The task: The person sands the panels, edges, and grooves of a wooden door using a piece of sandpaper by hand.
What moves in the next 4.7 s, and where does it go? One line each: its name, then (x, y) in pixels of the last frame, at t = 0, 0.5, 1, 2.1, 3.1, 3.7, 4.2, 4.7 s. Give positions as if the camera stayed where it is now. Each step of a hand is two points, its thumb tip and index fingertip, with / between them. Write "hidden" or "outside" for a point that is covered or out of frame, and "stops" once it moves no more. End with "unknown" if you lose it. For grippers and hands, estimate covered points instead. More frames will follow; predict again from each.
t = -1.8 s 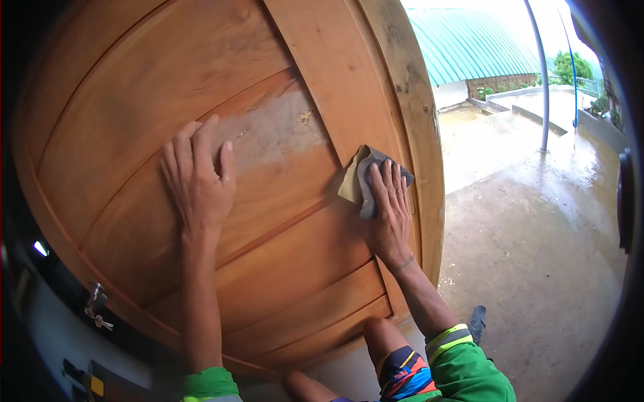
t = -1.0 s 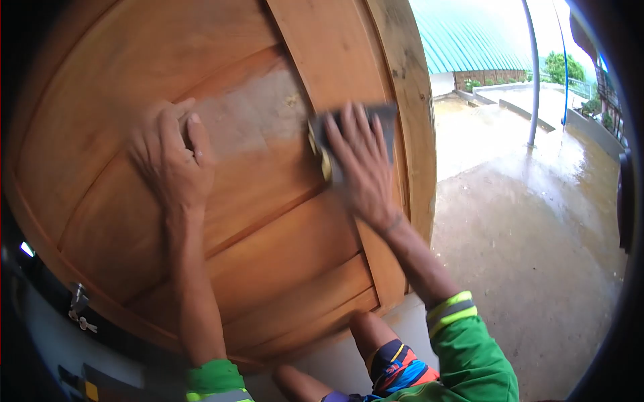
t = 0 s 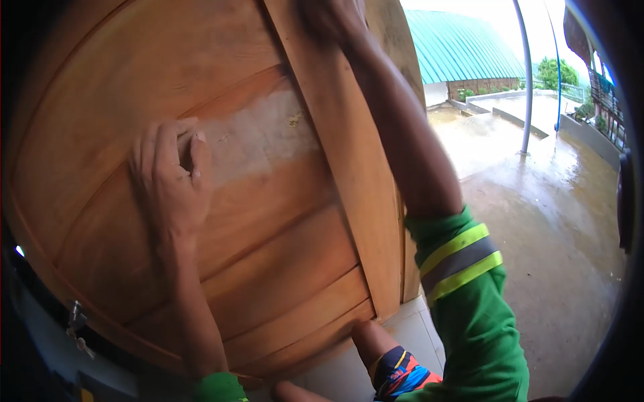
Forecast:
folded gray sandpaper: (331, 26) (354, 39) hidden (367, 29) (406, 283) (394, 262) (402, 277) (407, 277)
paneled wooden door: (226, 191) (249, 194) (245, 195) (245, 197) (292, 261) (258, 271) (287, 261) (376, 249)
left hand: (196, 136)/(188, 123) (201, 129)/(194, 120) (206, 126)/(199, 118) (219, 129)/(199, 117) (177, 129)/(165, 122) (160, 118)/(150, 115) (255, 141)/(228, 124) (393, 206)/(393, 195)
right hand: (324, 5)/outside (348, 67)/(356, 24) (311, 32)/outside (367, 44)/(362, 40) (401, 288)/(399, 270) (401, 278)/(400, 261) (397, 287)/(399, 264) (398, 280)/(400, 263)

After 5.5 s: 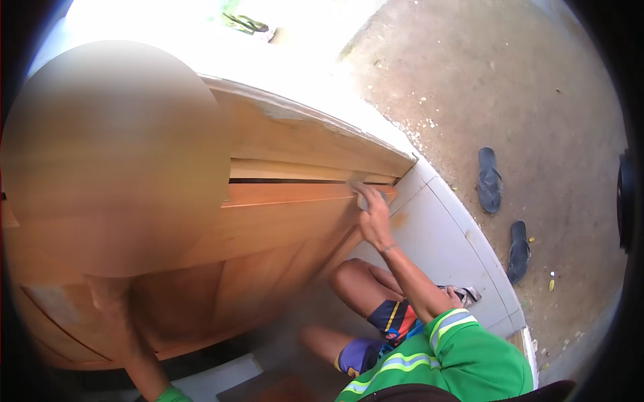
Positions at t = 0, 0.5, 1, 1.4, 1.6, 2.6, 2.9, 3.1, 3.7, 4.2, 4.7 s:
folded gray sandpaper: (364, 195) (377, 197) (385, 187) (385, 188) (397, 182) (380, 189) (384, 192) (387, 190) (382, 187) (360, 203) (352, 204)
paneled wooden door: (181, 281) (218, 255) (228, 254) (230, 256) (232, 260) (231, 259) (231, 256) (233, 255) (228, 263) stops
left hand: (159, 216)/(124, 187) (162, 226)/(125, 186) (143, 228)/(117, 187) (138, 226)/(114, 189) (125, 228)/(108, 193) (109, 247)/(95, 204) (117, 244)/(101, 204) (123, 242)/(106, 205) (123, 233)/(109, 198) (132, 229)/(117, 195) (136, 225)/(120, 192)
right hand: (353, 213)/(344, 186) (377, 208)/(371, 188) (388, 197)/(381, 182) (389, 195)/(384, 181) (399, 188)/(390, 174) (386, 197)/(377, 184) (389, 205)/(380, 188) (389, 198)/(381, 187) (386, 194)/(376, 185) (375, 208)/(365, 191) (363, 216)/(352, 191)

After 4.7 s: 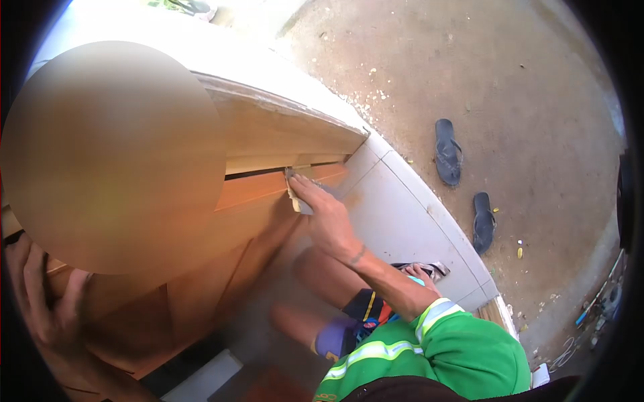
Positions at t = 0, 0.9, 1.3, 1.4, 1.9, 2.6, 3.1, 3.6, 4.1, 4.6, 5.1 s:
folded gray sandpaper: (304, 193) (287, 183) (262, 191) (245, 193) (276, 199) (49, 286) hidden (27, 250) (50, 266) hidden hidden
paneled wooden door: (171, 286) (154, 287) (132, 307) (130, 312) (97, 351) hidden hidden hidden hidden hidden hidden
left hand: (65, 267)/(38, 232) (67, 262)/(33, 233) (80, 261)/(37, 235) (77, 259)/(35, 234) (76, 264)/(37, 255) unknown
right hand: (318, 205)/(303, 178) (297, 193)/(279, 172) (281, 195)/(255, 174) (276, 198)/(247, 174) (272, 220)/(252, 182) (86, 287)/(26, 266) unknown

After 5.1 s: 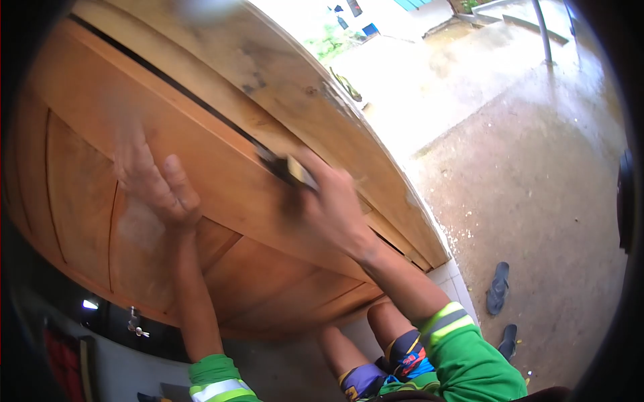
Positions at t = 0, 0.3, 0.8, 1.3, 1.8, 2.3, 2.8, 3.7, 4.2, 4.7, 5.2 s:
folded gray sandpaper: (292, 170) (304, 187) (320, 198) (294, 226) (307, 214) (300, 180) (294, 172) (303, 182) (329, 223) (337, 260) (357, 261)
paneled wooden door: (181, 221) (170, 216) (161, 221) (146, 231) (158, 216) (160, 215) (162, 213) (179, 219) (172, 234) (164, 264) (192, 266)
left hand: (167, 154)/(133, 120) (163, 154)/(126, 123) (174, 151)/(114, 129) (127, 197)/(90, 156) (107, 214)/(84, 171) unknown
right hand: (296, 178)/(271, 145) (303, 196)/(277, 161) (317, 198)/(284, 164) (288, 240)/(256, 221) (292, 223)/(267, 195) (301, 191)/(265, 154) (293, 182)/(267, 143) (311, 197)/(276, 156) (325, 225)/(308, 194) (330, 259)/(311, 240) (360, 266)/(348, 248)

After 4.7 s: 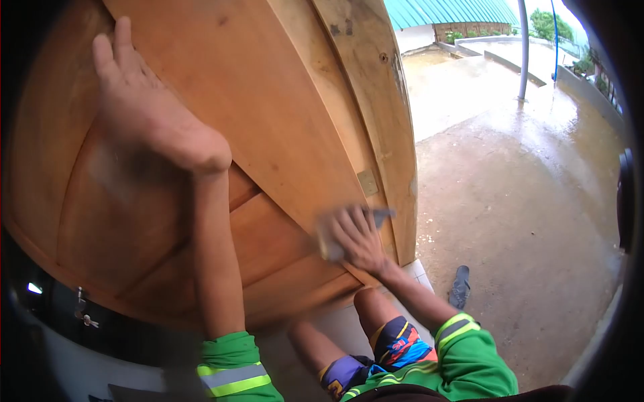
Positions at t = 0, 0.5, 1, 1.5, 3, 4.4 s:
folded gray sandpaper: (347, 231) (357, 238) (427, 211) (400, 263) (435, 243) (357, 300)
paneled wooden door: (191, 181) (220, 182) (226, 174) (235, 177) (211, 163) (239, 232)
left hand: (114, 123)/(105, 34) (258, 46)/outside (360, 207)/(370, 182) (359, 189)/(367, 152) (264, 1)/outside (312, 138)/(301, 80)
right hand: (336, 231)/(325, 207) (357, 245)/(351, 224) (420, 231)/(429, 205) (398, 271)/(406, 252) (437, 254)/(435, 244) (367, 291)/(362, 291)

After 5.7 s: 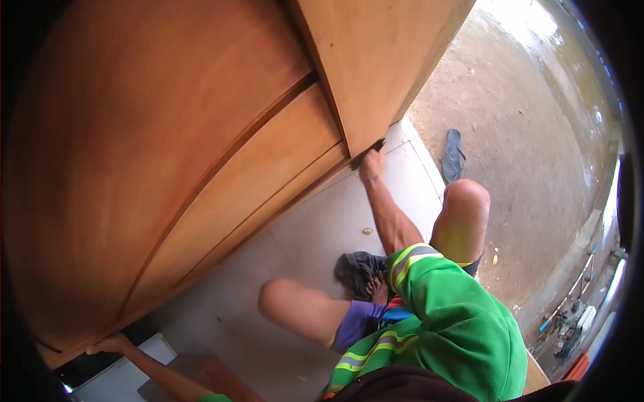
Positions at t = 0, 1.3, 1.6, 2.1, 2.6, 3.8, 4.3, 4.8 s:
folded gray sandpaper: (368, 153) (350, 220) (322, 252) (243, 294) (222, 297) (203, 299) (197, 301) (191, 302)
paneled wooden door: (201, 131) (179, 117) (153, 121) (153, 121) (162, 73) (162, 91) (165, 86) (167, 82)
left hand: (87, 355)/(81, 328) (96, 357)/(94, 346) (253, 305)/(221, 292) (236, 296)/(226, 288) (203, 304)/(206, 292) (189, 303)/(192, 296) unknown
right hand: (358, 157)/(371, 144) (358, 219)/(349, 206) (337, 258)/(320, 241) (423, 212)/(430, 165) (161, 358)/(140, 356) (160, 362)/(153, 363) unknown

